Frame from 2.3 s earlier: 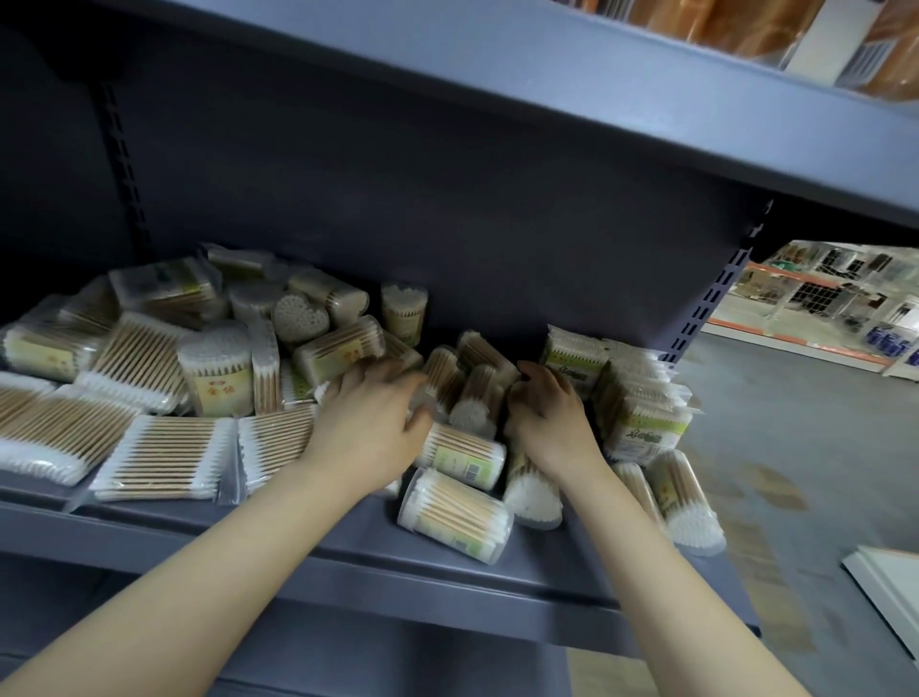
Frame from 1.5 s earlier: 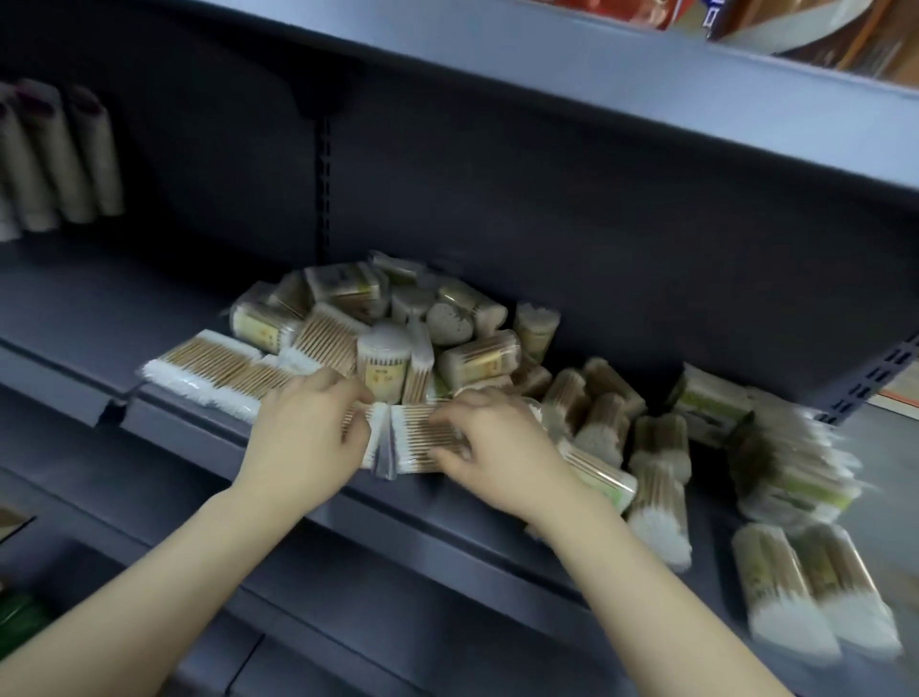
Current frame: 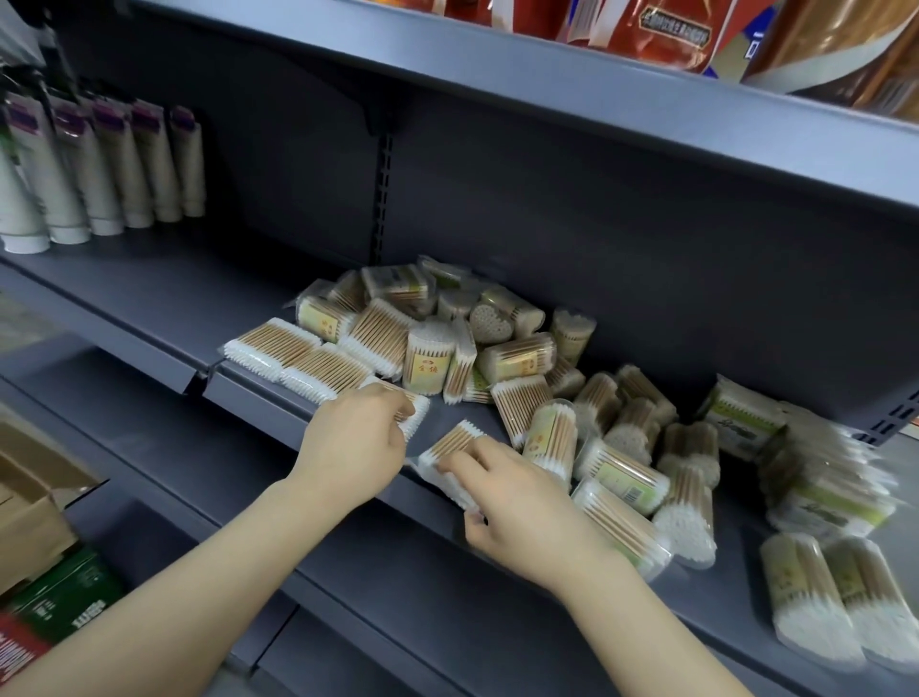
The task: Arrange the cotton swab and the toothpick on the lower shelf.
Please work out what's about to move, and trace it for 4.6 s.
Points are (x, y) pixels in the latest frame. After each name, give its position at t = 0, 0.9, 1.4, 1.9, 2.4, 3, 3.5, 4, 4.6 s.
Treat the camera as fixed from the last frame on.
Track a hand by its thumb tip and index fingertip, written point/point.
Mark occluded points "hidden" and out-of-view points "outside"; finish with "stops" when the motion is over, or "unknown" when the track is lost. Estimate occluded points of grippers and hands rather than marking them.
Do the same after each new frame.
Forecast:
flat cotton swab bag with green label: (454, 460) (477, 445) (562, 413) (651, 438) (673, 443) (734, 426) (778, 429) (755, 410) (761, 420)
left hand: (388, 412)/(411, 394) (395, 414)/(420, 386) (505, 433)/(503, 401) (641, 476)/(612, 431) (656, 437)/(646, 360) (727, 388)/(741, 350) (760, 391)/(763, 372) (730, 383)/(748, 358) (731, 397)/(729, 375)
right hand: (477, 499)/(447, 465) (494, 452)/(470, 399) (604, 395)/(584, 358) (694, 417)/(671, 385) (718, 437)/(711, 395) (878, 463)/(844, 418) (878, 455)/(839, 424) (857, 447)/(824, 421) (848, 455)/(817, 424)

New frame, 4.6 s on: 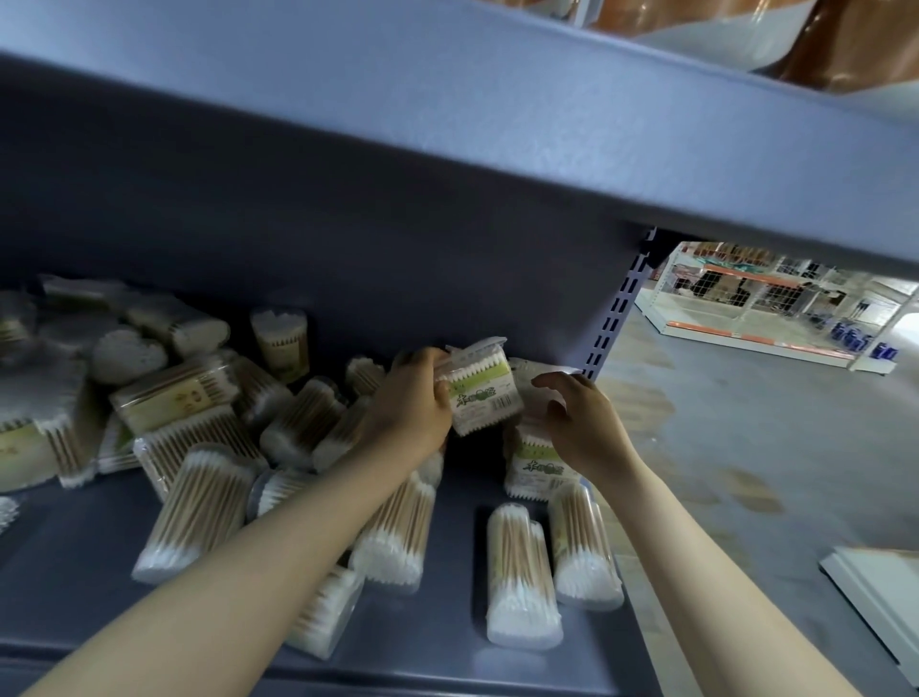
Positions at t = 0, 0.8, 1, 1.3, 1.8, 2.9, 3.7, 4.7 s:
flat cotton swab bag with green label: (480, 387) (488, 420) (492, 421) (495, 417) (496, 413) (473, 404) stops
left hand: (440, 372)/(441, 347) (465, 399)/(484, 360) (475, 401)/(501, 351) (475, 403)/(498, 352) (480, 398)/(493, 346) (439, 435)/(426, 396) (412, 424)/(402, 376) (405, 482)/(419, 403)
right hand: (558, 400)/(534, 374) (542, 404)/(533, 358) (532, 408)/(529, 360) (534, 411)/(528, 363) (532, 415)/(527, 365) (533, 424)/(527, 405) (533, 422)/(522, 397) (537, 422)/(529, 398)

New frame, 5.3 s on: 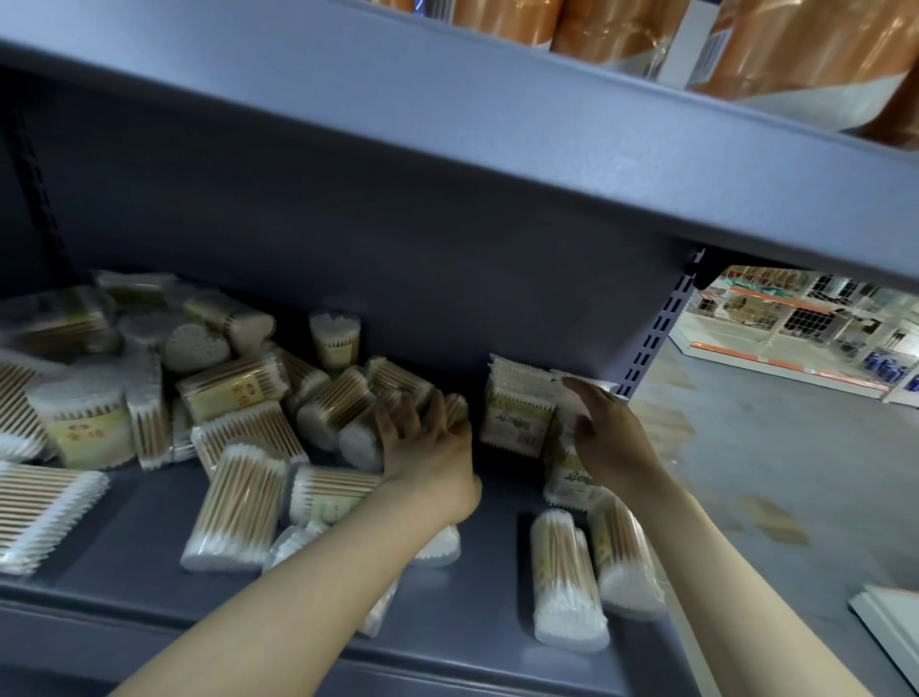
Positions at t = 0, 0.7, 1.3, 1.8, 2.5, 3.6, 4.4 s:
flat cotton swab bag with green label: (246, 431) (246, 431) (246, 431) (246, 431) (246, 431) (234, 440) (341, 389)
heart-shaped clear cotton swab tub: (235, 507) (235, 507) (235, 507) (235, 507) (264, 480) (63, 449) (261, 466)
left hand: (467, 464)/(460, 395) (312, 406)/(317, 378) (119, 426)/(147, 410) (161, 461)/(175, 466) (252, 478)/(230, 415) (46, 454)/outside (248, 460)/(241, 404)
right hand: (587, 417)/(565, 369) (458, 411)/(437, 384) (318, 403)/(307, 386) (292, 403)/(282, 398) (320, 426)/(303, 415) (201, 479)/(275, 391) (317, 431)/(361, 364)

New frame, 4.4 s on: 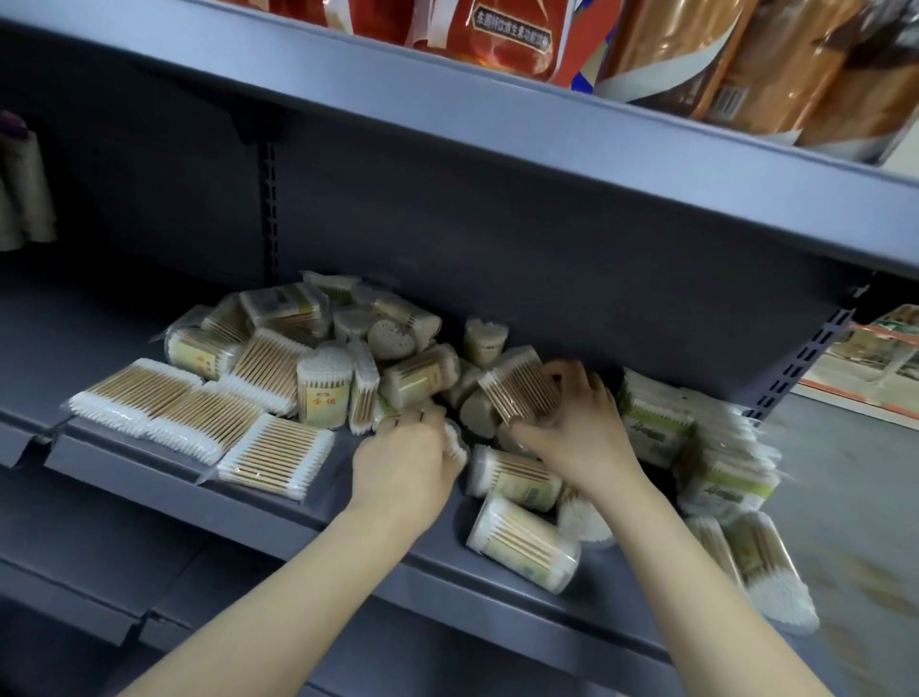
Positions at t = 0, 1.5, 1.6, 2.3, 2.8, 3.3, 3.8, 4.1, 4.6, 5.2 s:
flat cotton swab bag with green label: (518, 387) (589, 429) (592, 430) (609, 434) (657, 444) (650, 455) (655, 447) (656, 446) (657, 442) (658, 429)
heart-shaped clear cotton swab tub: (448, 443) (418, 465) stops
left hand: (450, 436)/(439, 390) (568, 400)/(577, 355) (564, 402)/(575, 353) (595, 413)/(602, 371) (647, 418)/(644, 396) (633, 431)/(645, 411) (646, 423)/(656, 403) (644, 419)/(655, 400) (651, 417)/(651, 381) (536, 431)/(536, 426)
right hand: (508, 419)/(539, 367) (615, 438)/(622, 423) (625, 435)/(620, 416) (648, 446)/(649, 421) (763, 470)/(744, 430) (709, 471)/(716, 399) (695, 466)/(712, 403) (692, 467)/(712, 403) (697, 451)/(693, 392) (615, 435)/(595, 409)

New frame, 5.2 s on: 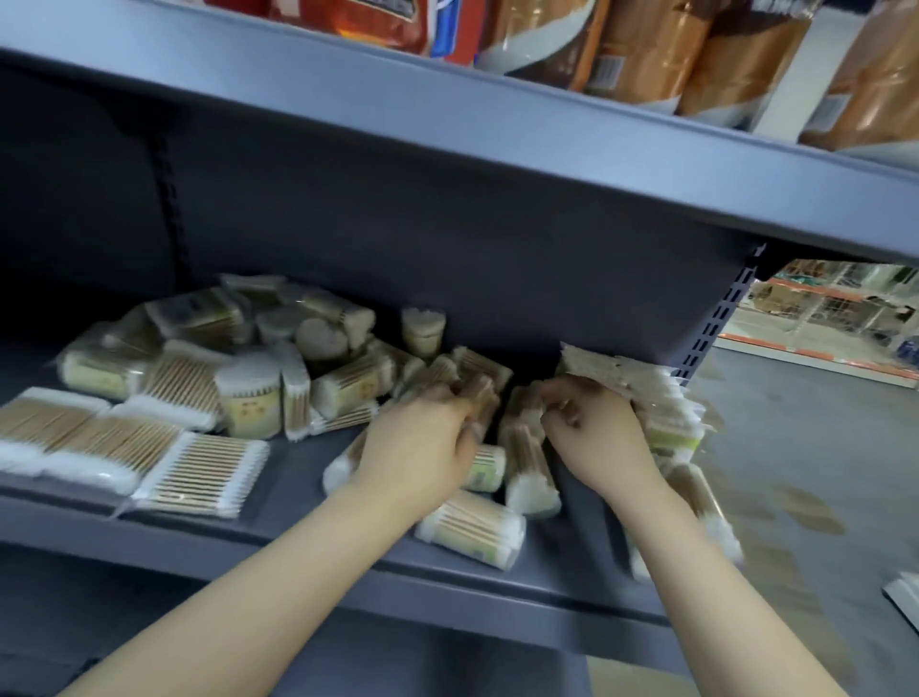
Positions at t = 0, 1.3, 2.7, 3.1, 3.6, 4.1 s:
flat cotton swab bag with green label: (201, 474) (267, 476) (389, 409) (455, 411) (519, 412) (600, 416)
left hand: (472, 416)/(473, 410) (92, 488)/(122, 463) (309, 439)/(311, 401) (404, 428)/(406, 391) (495, 411)/(484, 357) (603, 391)/(600, 354)
right hand: (550, 409)/(530, 386) (177, 551)/(201, 489) (398, 421)/(392, 375) (479, 424)/(476, 370) (549, 430)/(566, 350) (657, 420)/(638, 369)

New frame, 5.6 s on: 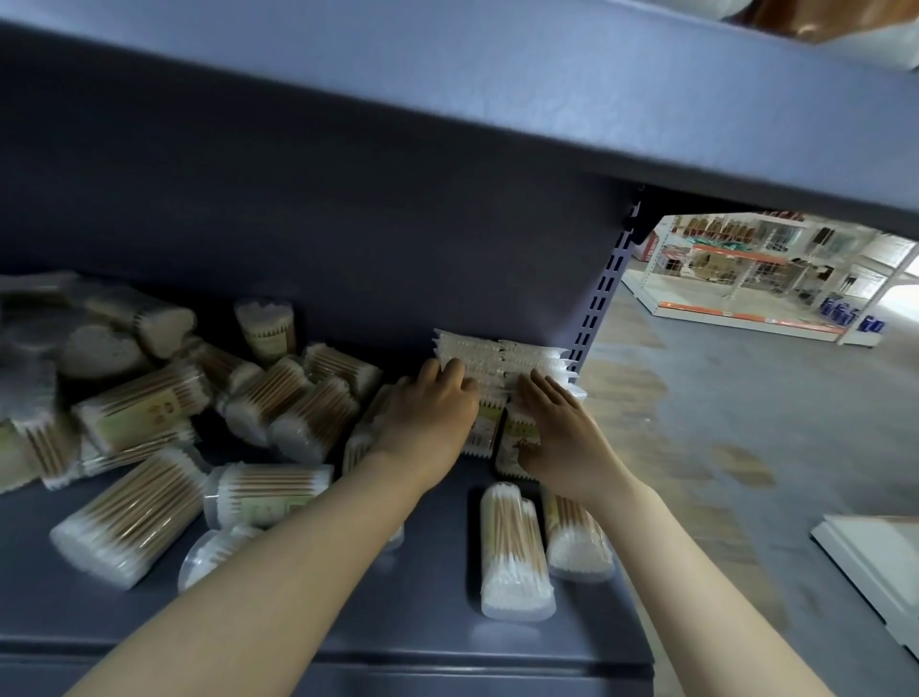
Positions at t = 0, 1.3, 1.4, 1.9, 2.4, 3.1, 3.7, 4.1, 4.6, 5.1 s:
flat cotton swab bag with green label: (44, 427) (44, 427) (44, 427) (44, 427) (44, 427) (42, 419) (25, 421) (43, 428) (95, 413) (219, 414)
clear swab tub with yellow label: (141, 407) (141, 407) (141, 407) (141, 407) (112, 404) (91, 362) outside stops
left hand: (446, 403)/(466, 374) (202, 505)/(204, 473) (178, 498)/(180, 481) (144, 456)/(186, 460) outside outside outside outside (18, 433)/(51, 424) (125, 425)/(152, 433)
right hand: (519, 434)/(516, 357) (364, 445)/(342, 406) (351, 439)/(330, 401) (326, 406)/(301, 387) (137, 403)/(130, 376) (22, 446)/(38, 412) (17, 453)/(28, 449) (57, 409)/(45, 390) (144, 393)/(91, 360) (262, 376)/(216, 354)

